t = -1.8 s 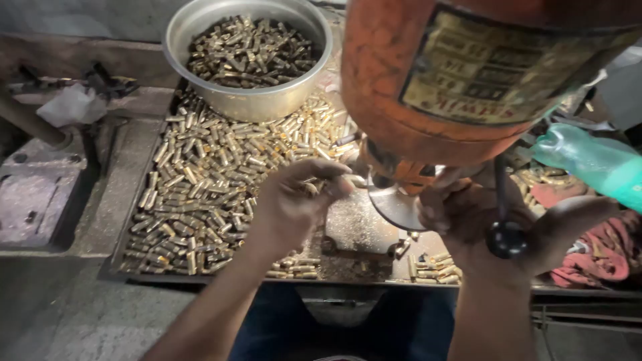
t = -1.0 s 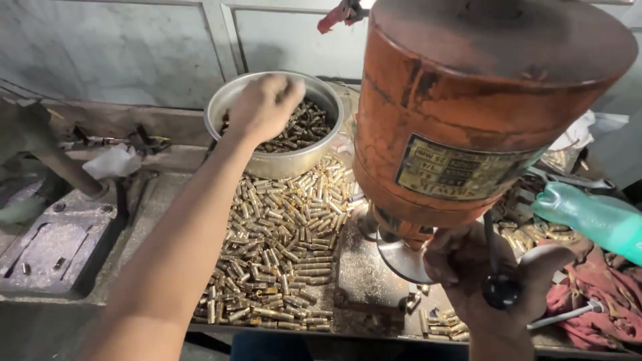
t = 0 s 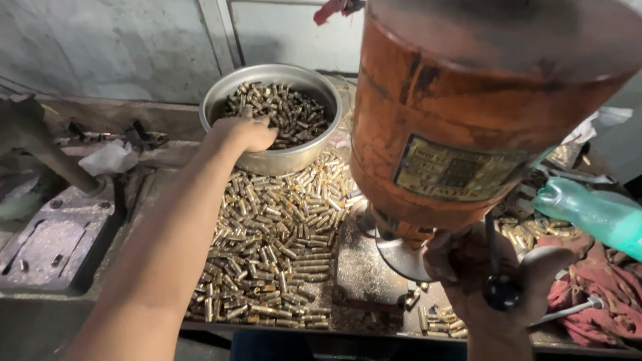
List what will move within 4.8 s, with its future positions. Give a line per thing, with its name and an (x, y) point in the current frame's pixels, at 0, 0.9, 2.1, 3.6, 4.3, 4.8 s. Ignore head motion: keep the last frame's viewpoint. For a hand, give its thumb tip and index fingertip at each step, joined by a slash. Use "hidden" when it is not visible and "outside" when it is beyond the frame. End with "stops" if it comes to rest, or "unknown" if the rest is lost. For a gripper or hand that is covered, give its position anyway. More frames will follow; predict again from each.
drill press feed lever with black ball knob: (501, 292) (512, 296) (474, 282) (506, 286) (502, 292) (489, 289)
left hand: (272, 128)/(264, 115) (305, 243)/(298, 236) (373, 252)/(371, 239) (287, 266)/(287, 262) (368, 253)/(371, 239) (373, 252)/(370, 238)
right hand: (575, 261)/(462, 229) (520, 327)/(530, 284) (491, 291)/(471, 257) (516, 316)/(463, 248) (533, 325)/(458, 242) (512, 297)/(462, 237)

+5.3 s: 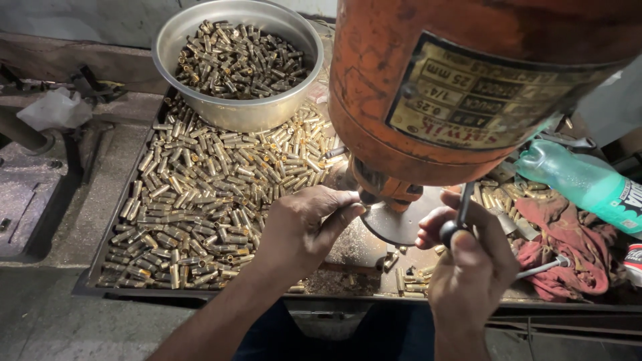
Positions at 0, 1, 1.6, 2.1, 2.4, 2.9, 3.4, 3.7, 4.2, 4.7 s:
drill press feed lever with black ball knob: (454, 234) (491, 248) (489, 252) (488, 256) (467, 249) (459, 241) (492, 251) stops
small brass sleeve: hidden hidden (340, 207) (360, 205) (361, 209) (362, 209) hidden hidden hidden hidden
left hand: (358, 213)/(356, 198) (282, 218)/(284, 208) (340, 215)/(338, 204) (357, 213)/(355, 196) (358, 214)/(355, 199) (359, 216)/(356, 200) (272, 164)/(278, 167) (279, 176)/(281, 177) (277, 233)/(278, 219) (325, 210)/(324, 198)
right hand: (468, 236)/(450, 204) (526, 282)/(451, 200) (527, 284)/(445, 203) (520, 272)/(443, 202) (490, 256)/(449, 206) (475, 244)/(447, 204) (514, 252)/(447, 200) (524, 265)/(444, 205) (507, 249)/(444, 208) (528, 278)/(445, 204)

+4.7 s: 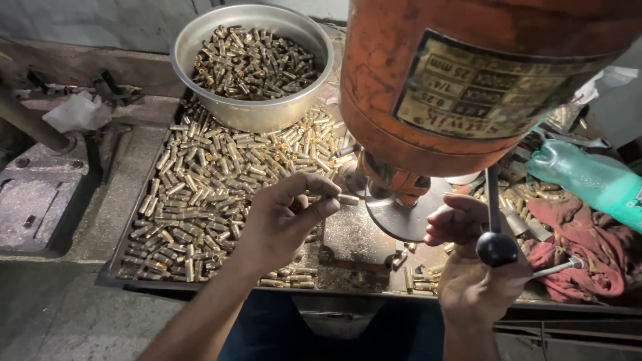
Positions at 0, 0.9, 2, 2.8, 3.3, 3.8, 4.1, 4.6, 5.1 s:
drill press feed lever with black ball knob: (497, 249) (497, 252) (495, 255) (459, 232) (498, 254) (494, 251) stops
small brass sleeve: hidden hidden hidden hidden hidden hidden hidden (350, 198) (369, 204)
left hand: (335, 208)/(334, 197) (239, 140)/(250, 144) (361, 212)/(364, 199) (366, 214)/(364, 200) (333, 198)/(336, 187) (279, 186)/(283, 177) (274, 201)/(272, 193) (344, 206)/(341, 201) (364, 212)/(363, 197)
right hand: (534, 272)/(452, 203) (523, 253)/(454, 207) (542, 290)/(453, 206) (469, 236)/(451, 209) (541, 281)/(457, 201) (533, 275)/(454, 206) (533, 279)/(453, 206) (535, 280)/(455, 203) (524, 266)/(453, 204)

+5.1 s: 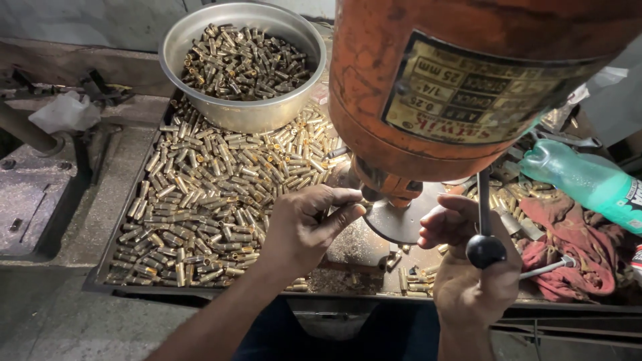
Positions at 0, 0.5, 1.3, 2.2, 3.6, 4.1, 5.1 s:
drill press feed lever with black ball knob: (485, 251) (462, 240) (492, 251) (490, 250) (456, 234) (490, 250) (492, 252)
small brass sleeve: hidden hidden hidden (304, 172) (364, 208) (345, 191) hidden
left hand: (358, 212)/(356, 197) (359, 215)/(358, 198) (258, 154)/(260, 150) (294, 177)/(298, 171) (361, 215)/(360, 199) (342, 205)/(343, 188) (332, 208)/(338, 202)
right hand: (518, 267)/(447, 204) (475, 243)/(451, 205) (534, 272)/(452, 203) (529, 274)/(451, 202) (467, 237)/(448, 206) (519, 270)/(455, 198) (539, 269)/(505, 249)

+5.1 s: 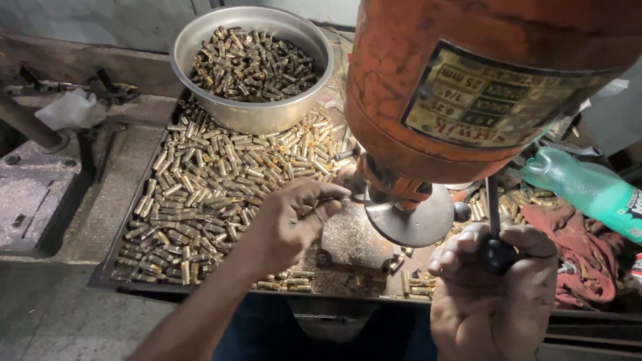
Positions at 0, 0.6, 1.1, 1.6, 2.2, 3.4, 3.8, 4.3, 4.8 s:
drill press feed lever with black ball knob: (496, 255) (487, 256) (465, 246) (495, 257) (498, 252) (499, 256) (495, 260) (485, 260) (463, 245)
small brass sleeve: (343, 200) (364, 208) (366, 211) (362, 205) hidden hidden hidden hidden hidden
small brass sleeve: hidden hidden hidden hidden hidden hidden (346, 203) (364, 210) (364, 212)
left hand: (336, 209)/(342, 203) (363, 215)/(361, 202) (366, 218)/(362, 205) (362, 216)/(363, 203) (278, 186)/(279, 178) (307, 237)/(303, 219) (337, 214)/(345, 204) (363, 219)/(360, 201) (363, 219)/(361, 204)
right hand: (543, 272)/(509, 252) (529, 266)/(503, 249) (475, 244)/(476, 241) (572, 303)/(460, 227) (543, 279)/(439, 227) (546, 288)/(442, 216) (561, 309)/(441, 237) (524, 264)/(439, 213) (471, 230)/(457, 198)

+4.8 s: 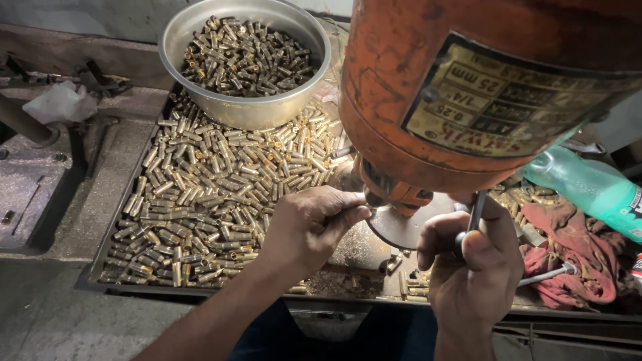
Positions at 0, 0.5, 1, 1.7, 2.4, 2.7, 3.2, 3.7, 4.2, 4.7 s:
drill press feed lever with black ball knob: (468, 244) (501, 262) (504, 260) (506, 258) (510, 269) (515, 273) (489, 263) (464, 243) (511, 267) (508, 261)
small brass sleeve: hidden hidden hidden hidden (314, 169) (365, 209) (369, 211) (369, 213) hidden hidden
left hand: (365, 216)/(363, 201) (362, 214)/(365, 200) (240, 22)/(243, 23) (284, 161)/(285, 147) (309, 174)/(308, 169) (357, 220)/(360, 206) (365, 220)/(360, 206) (365, 221)/(360, 205) (338, 211)/(338, 197) (261, 213)/(265, 201)
right hand: (478, 228)/(463, 195) (563, 300)/(452, 199) (560, 281)/(454, 202) (565, 283)/(452, 209) (544, 302)/(451, 233) (551, 296)/(452, 227) (514, 274)/(458, 216) (466, 242)/(455, 208) (553, 307)/(460, 208) (545, 296)/(456, 211)

